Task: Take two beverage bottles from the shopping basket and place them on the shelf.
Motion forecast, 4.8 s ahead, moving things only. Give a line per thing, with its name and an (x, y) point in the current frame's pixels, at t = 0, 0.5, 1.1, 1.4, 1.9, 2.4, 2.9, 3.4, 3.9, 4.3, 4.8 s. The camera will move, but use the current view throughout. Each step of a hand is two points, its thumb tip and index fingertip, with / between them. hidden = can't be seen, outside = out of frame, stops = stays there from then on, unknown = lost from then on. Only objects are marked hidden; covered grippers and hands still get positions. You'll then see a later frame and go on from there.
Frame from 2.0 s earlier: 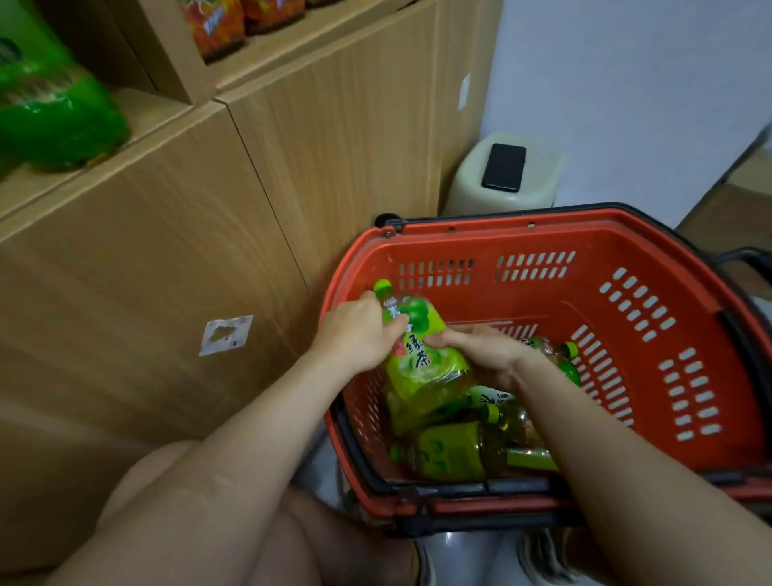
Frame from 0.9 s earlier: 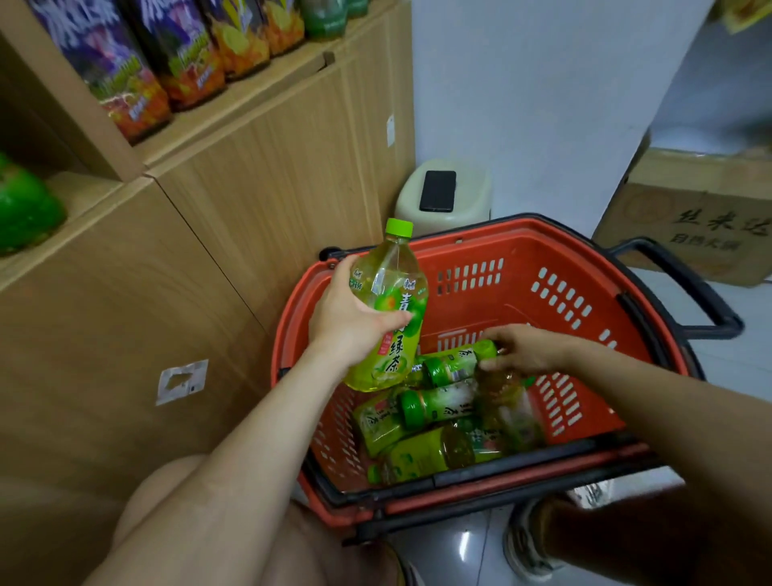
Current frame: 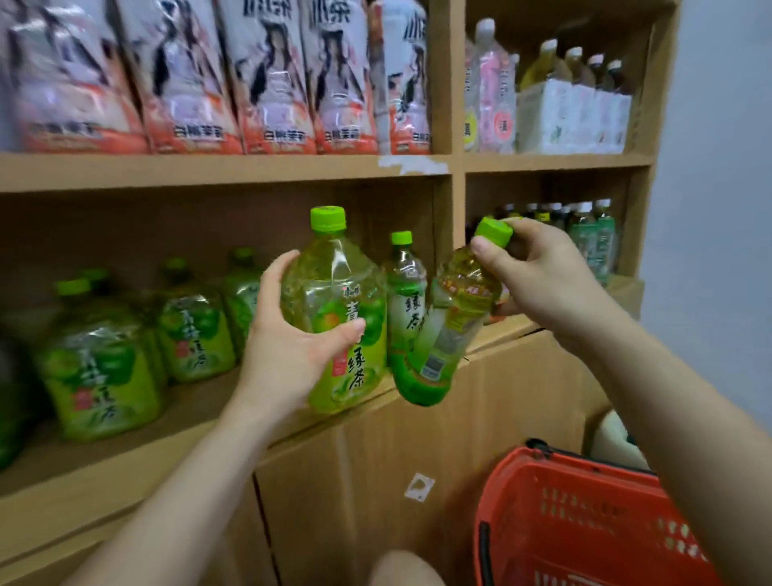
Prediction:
large green plum tea bottle: (324, 306) (324, 306) (324, 306) (324, 306) (324, 306) (324, 306) (324, 306) (334, 319) (280, 324) (276, 323) (268, 324)
large green plum tea bottle: (337, 317) (253, 349) (231, 342) (217, 341) (193, 336) stops
small green tea bottle: (449, 317) (333, 330) (291, 334) (291, 334) (291, 334) (291, 334) (343, 320) (362, 316) (337, 314) stops
large green plum tea bottle: (99, 365) (99, 365) (99, 365) (102, 359) (120, 354) (112, 358) stops
left hand: (366, 327)/(308, 252) (274, 348)/(213, 301) (248, 351)/(226, 276) (123, 354)/(50, 288) (136, 373)/(75, 304) (279, 337)/(242, 277) (320, 313)/(319, 270) (357, 299)/(331, 262) (302, 324)/(294, 262) (277, 320)/(283, 267) (356, 339)/(335, 307)
right hand: (467, 236)/(471, 241) (310, 259)/(328, 248) (269, 294)/(262, 253) (201, 365)/(216, 286) (208, 374)/(180, 290) (289, 291)/(286, 260) (324, 329)/(365, 269) (345, 320)/(383, 257) (322, 328)/(364, 261) (326, 329)/(364, 278) (413, 319)/(452, 290)

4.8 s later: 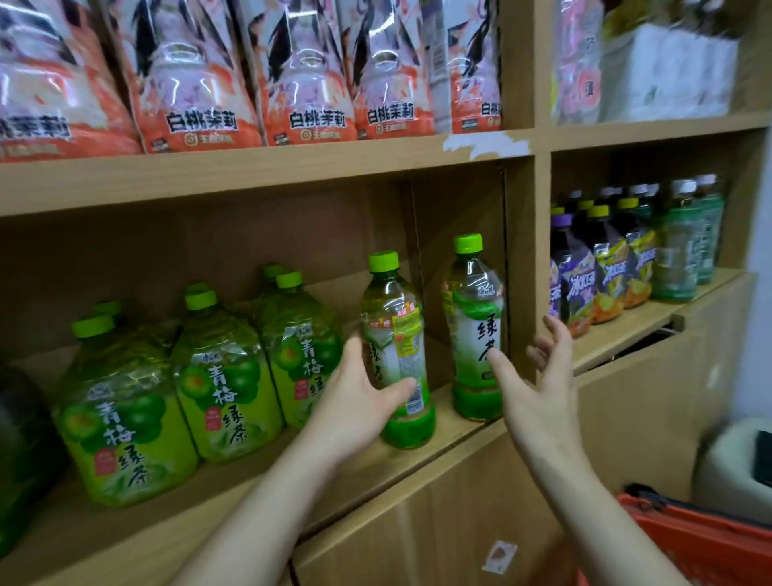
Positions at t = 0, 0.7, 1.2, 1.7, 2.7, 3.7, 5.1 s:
small green tea bottle: (474, 329) (464, 323) (455, 309) (457, 307) (411, 284) stops
small green tea bottle: (397, 350) (397, 336) (393, 297) (405, 284) (374, 293) (373, 291) hidden
left hand: (417, 380)/(385, 337) (420, 368)/(360, 320) (406, 323)/(379, 303) (408, 295)/(395, 297) (385, 334)/(377, 321) (392, 320)/(378, 299) outside
right hand: (491, 350)/(540, 309) (450, 361)/(487, 326) (447, 344)/(473, 316) (454, 345)/(481, 309) (415, 332)/(412, 296) (429, 322)/(439, 286) outside

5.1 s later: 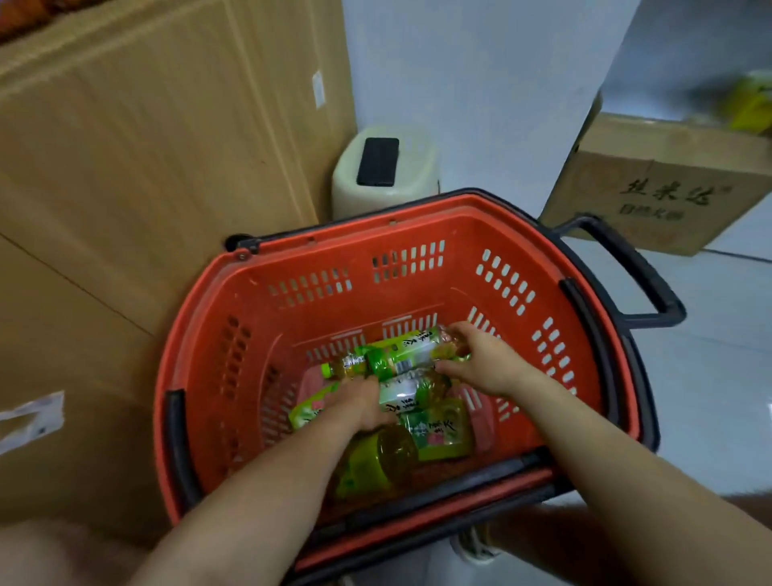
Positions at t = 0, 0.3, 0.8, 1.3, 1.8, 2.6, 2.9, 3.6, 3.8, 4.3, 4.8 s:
small green tea bottle: (404, 391) (406, 387) (412, 340) (398, 321) outside hidden hidden hidden hidden hidden hidden
small green tea bottle: (413, 353) (418, 347) (459, 318) (462, 311) outside hidden outside outside stops
large green plum tea bottle: (372, 463) (372, 463) (372, 463) (372, 463) (372, 463) (372, 463) (372, 463) (372, 463) (372, 463) (345, 459) (385, 385)
left hand: (397, 417)/(372, 389) (393, 412)/(374, 392) (416, 353)/(406, 322) (395, 358)/(371, 341) outside outside outside (356, 393)/(351, 377) (401, 461)/(395, 415) (384, 439)/(397, 397) (394, 372)/(406, 320)
right hand: (432, 369)/(443, 331) (439, 363)/(459, 338) (435, 331)/(462, 292) (431, 311)/(465, 275) outside outside outside (345, 394)/(359, 343) (417, 370)/(424, 349) (409, 398)/(411, 375) (394, 371)/(430, 314)

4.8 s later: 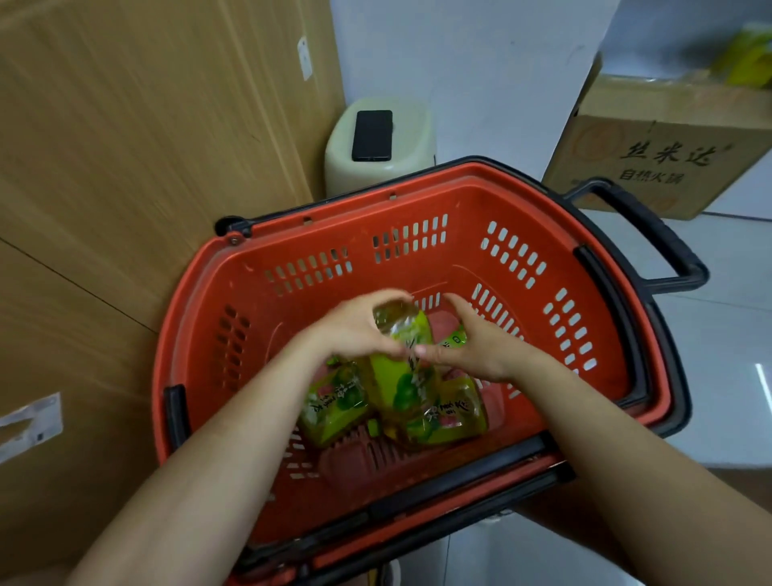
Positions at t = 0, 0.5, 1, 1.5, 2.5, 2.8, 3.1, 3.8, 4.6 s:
large green plum tea bottle: (401, 366) (426, 327) (444, 332) (440, 322) hidden hidden hidden hidden hidden
large green plum tea bottle: (334, 401) (334, 401) (348, 393) (350, 348) hidden hidden hidden hidden hidden
left hand: (411, 352)/(418, 298) (393, 314)/(394, 255) (359, 434)/(339, 361) (360, 371)/(321, 325) unknown
right hand: (413, 350)/(443, 290) (424, 336)/(433, 313) (425, 343)/(471, 293) (431, 339)/(473, 282) unknown

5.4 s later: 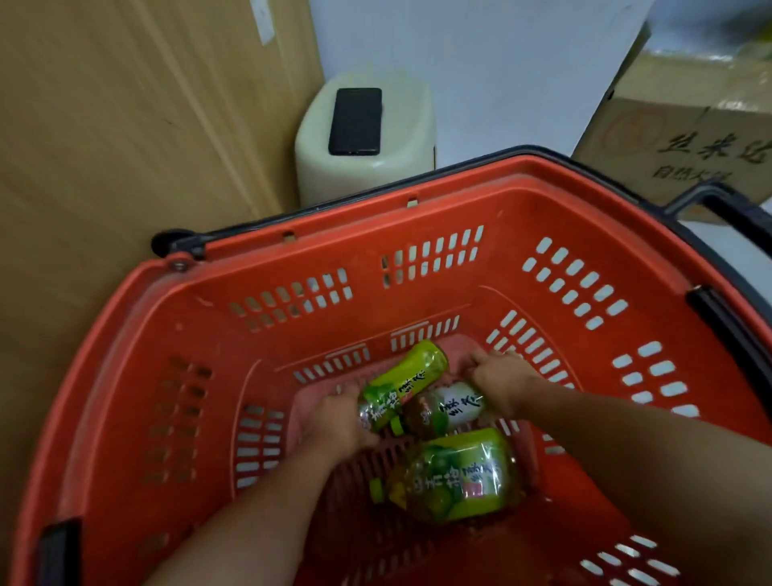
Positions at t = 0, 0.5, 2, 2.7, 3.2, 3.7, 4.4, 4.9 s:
small yellow-green plum tea bottle: (396, 387) (319, 351) hidden hidden hidden hidden hidden hidden
small green tea bottle: (449, 407) (462, 373) hidden hidden hidden hidden hidden hidden
left hand: (378, 432)/(357, 383) (315, 407)/(259, 351) unknown
right hand: (484, 413)/(463, 380) (467, 407)/(497, 345) unknown

